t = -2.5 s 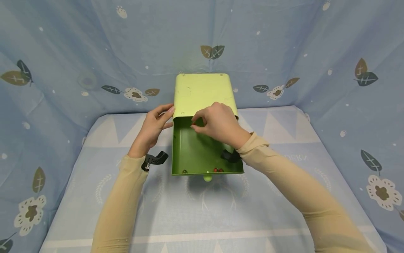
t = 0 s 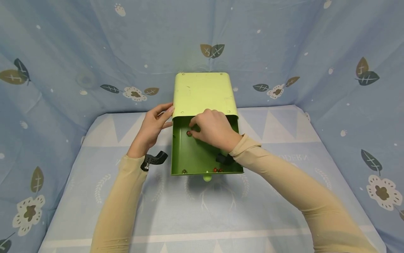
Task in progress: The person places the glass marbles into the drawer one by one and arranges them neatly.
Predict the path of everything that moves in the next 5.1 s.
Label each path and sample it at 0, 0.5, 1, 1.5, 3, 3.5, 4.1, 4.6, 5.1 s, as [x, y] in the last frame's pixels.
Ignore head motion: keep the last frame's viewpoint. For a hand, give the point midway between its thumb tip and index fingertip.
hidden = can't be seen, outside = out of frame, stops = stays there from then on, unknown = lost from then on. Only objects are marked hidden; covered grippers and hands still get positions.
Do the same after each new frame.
red glass marble: [189, 134] [183, 172] stops
right hand: [189, 131] [191, 129] [195, 126] [203, 122] [239, 117] [240, 117] [245, 118] [249, 127] [250, 139]

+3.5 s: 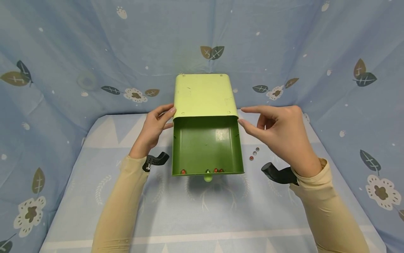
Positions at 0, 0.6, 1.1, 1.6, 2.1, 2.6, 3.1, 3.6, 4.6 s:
right hand: [240, 118] [245, 119] [249, 128] [250, 140] [251, 150] [250, 155] stops

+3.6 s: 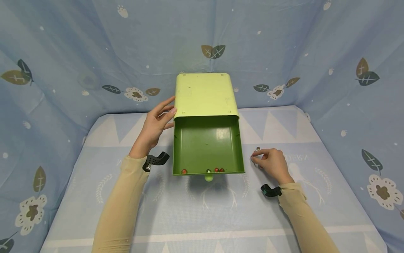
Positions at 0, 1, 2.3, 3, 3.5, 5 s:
red glass marble: [252, 157] [253, 157] [259, 137] [256, 133] [251, 127] [222, 119]
right hand: [251, 157] [252, 158] [257, 142] [254, 137] [250, 132] [221, 123]

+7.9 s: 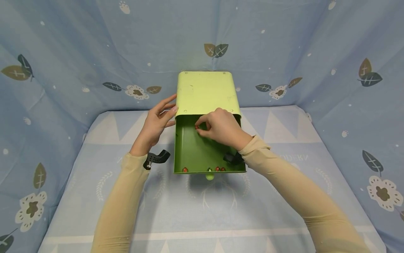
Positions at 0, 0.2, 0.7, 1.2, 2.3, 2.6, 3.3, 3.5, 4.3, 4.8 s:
red glass marble: [197, 127] [196, 128] [196, 129] [194, 131] [191, 170] stops
right hand: [195, 129] [195, 130] [194, 131] [194, 130] [203, 120] [214, 108] [239, 105] [244, 108] [256, 114] [255, 123]

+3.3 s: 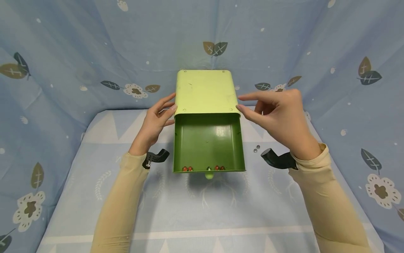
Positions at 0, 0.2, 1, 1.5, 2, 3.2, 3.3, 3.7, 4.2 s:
right hand: [238, 104] [243, 106] [256, 113] [255, 122] [256, 129] [254, 132] [254, 133] [255, 136] [254, 147]

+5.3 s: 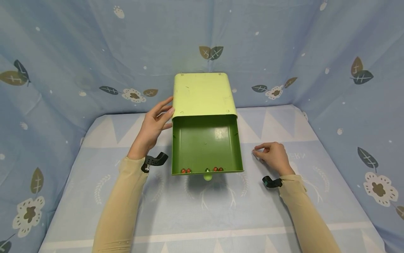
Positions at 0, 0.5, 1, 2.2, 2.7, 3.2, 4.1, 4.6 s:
clear glass marble: [254, 150] [254, 150] [253, 150] [253, 148] [252, 138] [242, 132] [233, 127] [225, 127]
right hand: [253, 151] [252, 151] [251, 152] [252, 150] [251, 141] [242, 136] [232, 131] [224, 129]

